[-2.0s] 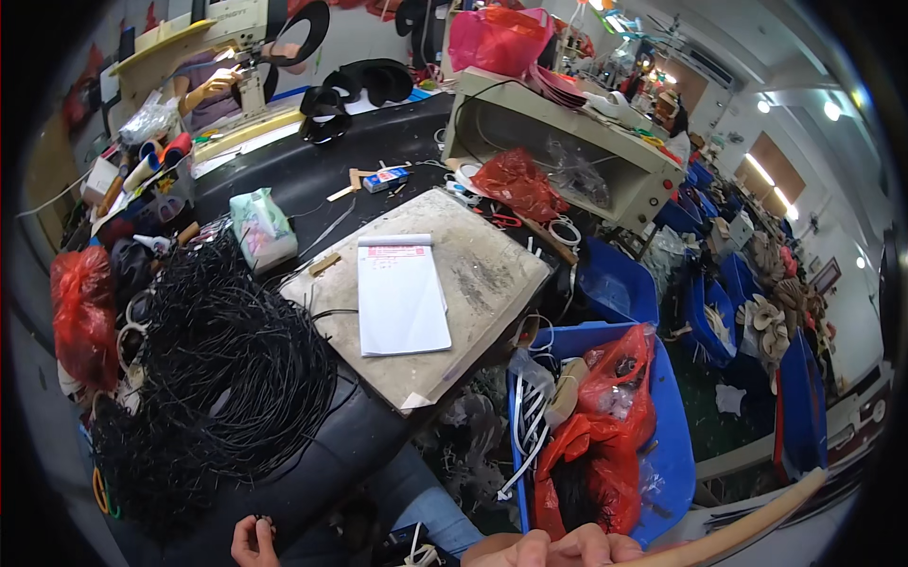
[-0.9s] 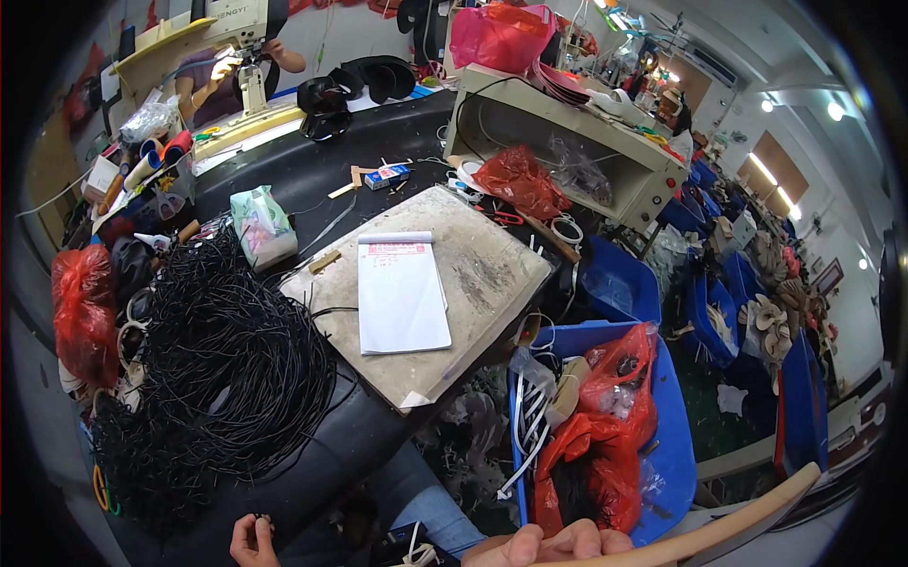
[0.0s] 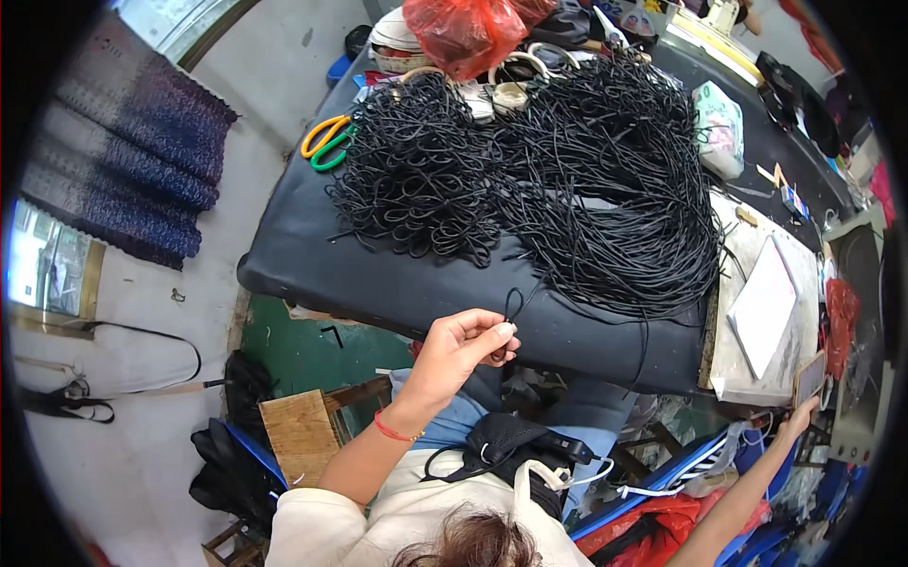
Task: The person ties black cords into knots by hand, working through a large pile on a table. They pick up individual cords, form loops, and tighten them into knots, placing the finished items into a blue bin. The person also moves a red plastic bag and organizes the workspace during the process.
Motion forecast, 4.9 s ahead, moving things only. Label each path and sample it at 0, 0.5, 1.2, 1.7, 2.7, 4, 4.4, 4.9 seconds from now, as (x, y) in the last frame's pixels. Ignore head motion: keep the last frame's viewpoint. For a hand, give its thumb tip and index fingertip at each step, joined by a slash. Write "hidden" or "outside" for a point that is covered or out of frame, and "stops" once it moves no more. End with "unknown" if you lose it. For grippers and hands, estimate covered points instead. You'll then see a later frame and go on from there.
black cord: (511, 318) (563, 366) (553, 376) (574, 360) (559, 380) hidden (572, 370) (573, 345)
left hand: (504, 327)/(512, 328) (546, 370)/(549, 371) (548, 368)/(557, 354) (560, 361)/(562, 346) (558, 394)/(557, 338) (570, 351)/(580, 331) (572, 365)/(583, 376) (560, 340)/(573, 338)
right hand: (814, 396)/(805, 398) (593, 386)/(592, 362) (559, 405)/(551, 386) (572, 368)/(576, 378) (567, 350)/(566, 356) (597, 337)/(583, 349) (594, 338)/(574, 346) (615, 340)/(600, 323)

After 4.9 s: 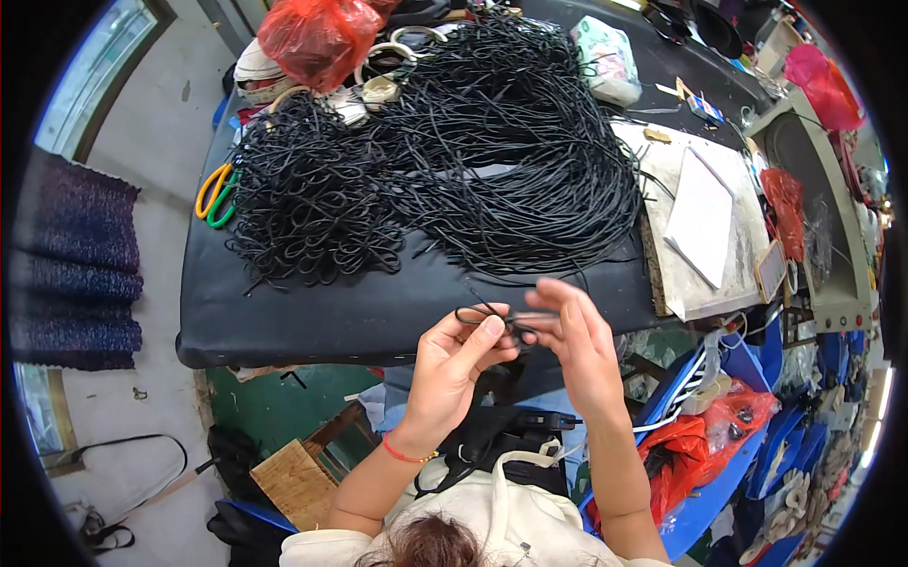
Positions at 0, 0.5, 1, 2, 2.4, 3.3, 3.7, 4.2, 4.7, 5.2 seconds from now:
black cord: hidden hidden hidden hidden (502, 240) (452, 234) (470, 261) (501, 292) (490, 281) (481, 281)
left hand: (493, 323)/(506, 316) (503, 332)/(502, 333) (504, 334)/(507, 332) (435, 239)/(433, 217) (472, 244)/(476, 231) (423, 215)/(441, 207) (457, 250)/(473, 249) (480, 302)/(488, 289) (479, 281)/(490, 259) (474, 293)/(472, 272)
right hand: (550, 305)/(531, 293) (524, 340)/(516, 332) (539, 319)/(523, 319) (533, 235)/(534, 226) (534, 244)/(528, 229) (482, 243)/(476, 224) (503, 266)/(495, 246) (523, 262)/(521, 244) (502, 319)/(487, 296) (489, 295)/(501, 293)

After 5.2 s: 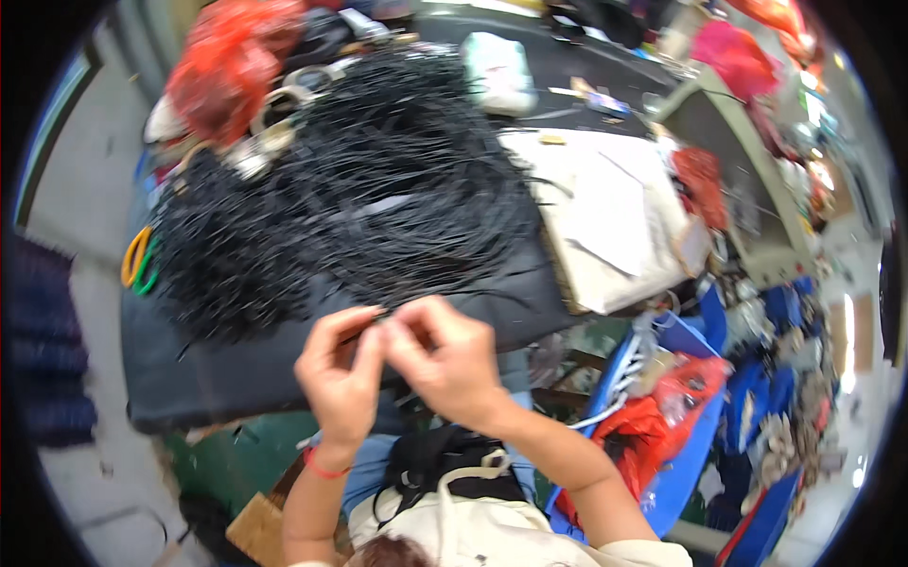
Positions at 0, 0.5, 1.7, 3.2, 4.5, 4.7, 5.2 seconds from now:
black cord: (383, 316) (396, 351) (422, 356) (407, 353) hidden hidden (376, 309)
left hand: (379, 329)/(374, 309) (390, 367)/(387, 344) (417, 370)/(423, 363) (398, 362)/(408, 355) (385, 343)/(401, 336) (375, 342)/(380, 334) (351, 346)/(345, 338)
right hand: (392, 328)/(404, 324) (391, 326)/(394, 329) (421, 311)/(429, 331) (408, 329)/(407, 348) (461, 305)/(417, 333) (424, 324)/(416, 322) (386, 312)/(384, 290)

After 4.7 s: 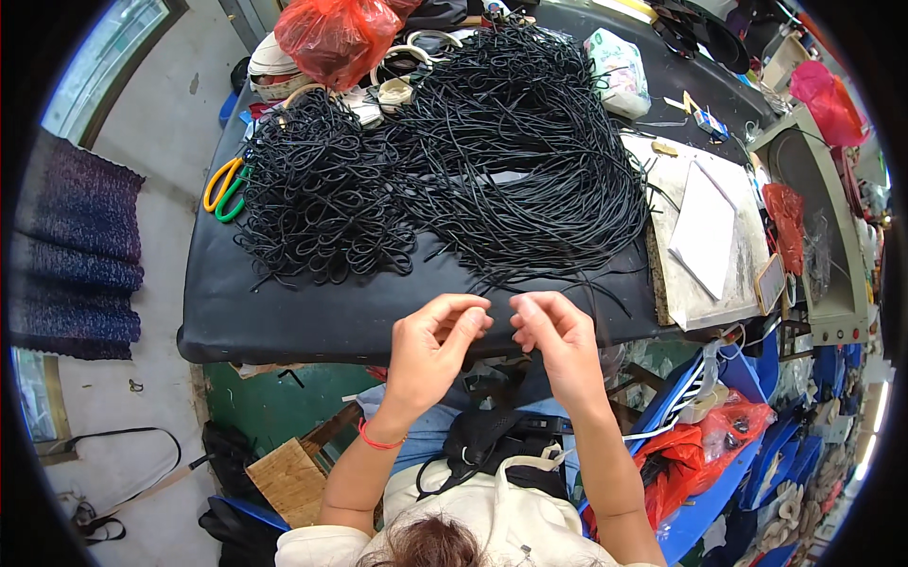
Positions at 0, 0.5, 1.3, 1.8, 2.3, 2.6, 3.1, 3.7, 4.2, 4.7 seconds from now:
black cord: hidden (477, 279) (477, 273) (508, 312) (515, 330) (509, 326) hidden hidden hidden hidden
left hand: (475, 312)/(480, 305) (446, 311)/(441, 302) (443, 306)/(446, 297) (486, 323)/(491, 299) (492, 329)/(497, 324) (484, 321)/(498, 316) (390, 201)/(387, 198) (496, 234)/(502, 223) (500, 269)/(519, 232) (503, 315)/(515, 315)
right hand: (528, 303)/(517, 299) (486, 284)/(490, 261) (495, 282)/(489, 255) (539, 304)/(523, 300) (511, 334)/(517, 325) (533, 317)/(512, 320) (549, 294)/(546, 286) (530, 262)/(537, 251) (553, 281)/(556, 269) (560, 277)/(567, 264)

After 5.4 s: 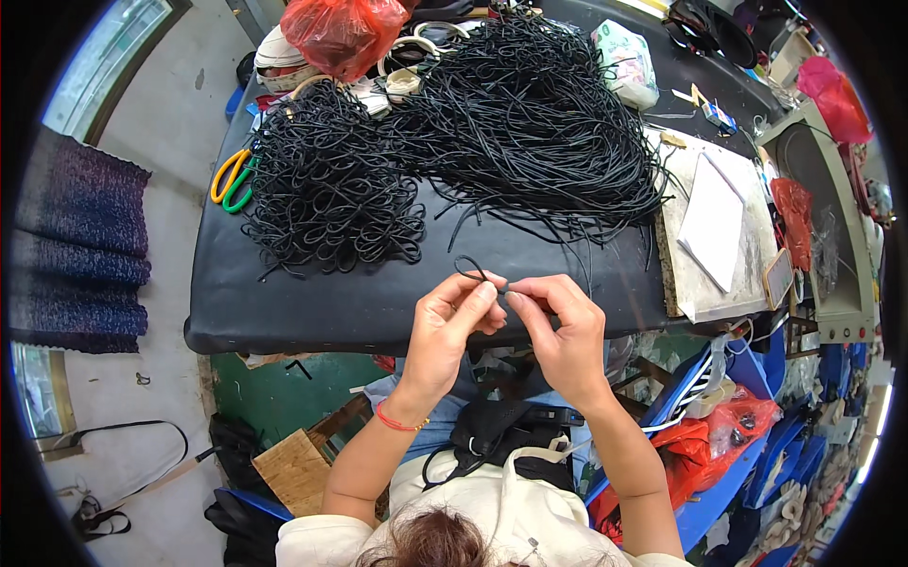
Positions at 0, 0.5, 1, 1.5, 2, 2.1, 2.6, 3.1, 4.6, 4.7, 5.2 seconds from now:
black cord: (495, 286) (495, 290) (520, 325) (506, 304) (501, 319) (490, 320) (511, 340) (528, 338) (512, 334) (511, 340) (519, 340)
left hand: (487, 289)/(501, 281) (483, 291)/(498, 289) (500, 327)/(508, 320) (492, 315)/(500, 297) (488, 328)/(487, 311) (487, 332)/(482, 317) (504, 353)/(502, 331) (517, 359)/(521, 345) (499, 320)/(517, 315) (504, 334)/(523, 334) (511, 342)/(527, 346)
right hand: (519, 297)/(520, 284) (524, 300)/(522, 283) (546, 313)/(534, 298) (517, 348)/(500, 328) (502, 326)/(511, 324) (498, 326)/(513, 306) (514, 307)/(511, 314) (534, 293)/(535, 308) (549, 333)/(542, 319) (535, 314)/(526, 301) (531, 300)/(517, 319)

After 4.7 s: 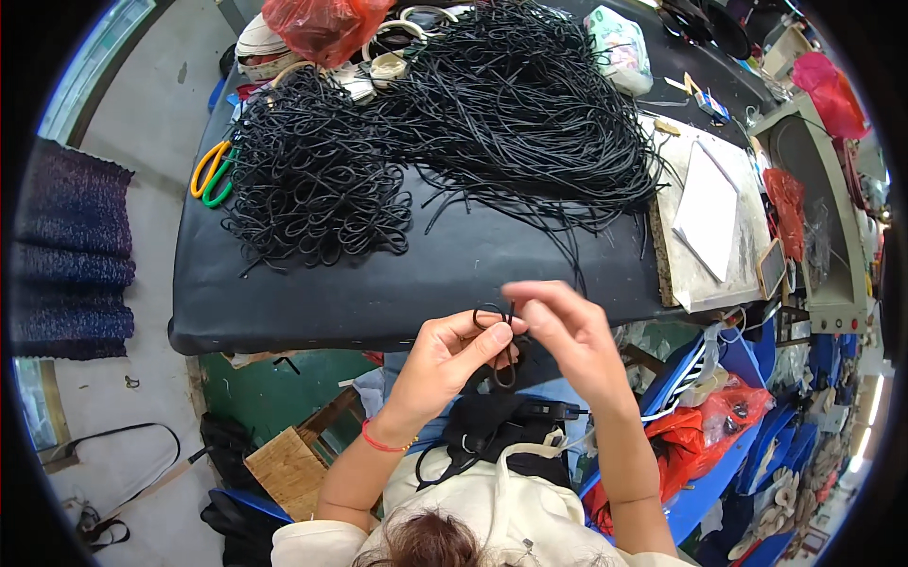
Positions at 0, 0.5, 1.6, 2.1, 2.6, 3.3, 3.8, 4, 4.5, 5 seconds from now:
black cord: (506, 335) (515, 335) (514, 320) (511, 331) (526, 346) (508, 316) hidden hidden hidden hidden
black cord: hidden hidden hidden hidden hidden hidden hidden (506, 207) (494, 251) (470, 252)
left hand: (500, 329)/(519, 328) (507, 337)/(523, 341) (505, 329)/(503, 330) (505, 344)/(508, 338) (516, 354)/(519, 342) (479, 301)/(503, 305) (285, 119)/(266, 111) (406, 200)/(404, 167) (476, 268)/(482, 248) (461, 261)/(478, 257)
right hand: (532, 307)/(522, 294) (528, 293)/(513, 313) (530, 309)/(525, 321) (514, 320)/(520, 327) (526, 312)/(531, 334) (547, 293)/(517, 301) (533, 208)/(533, 194) (542, 226)/(537, 212) (532, 258)/(514, 236) (499, 273)/(491, 250)

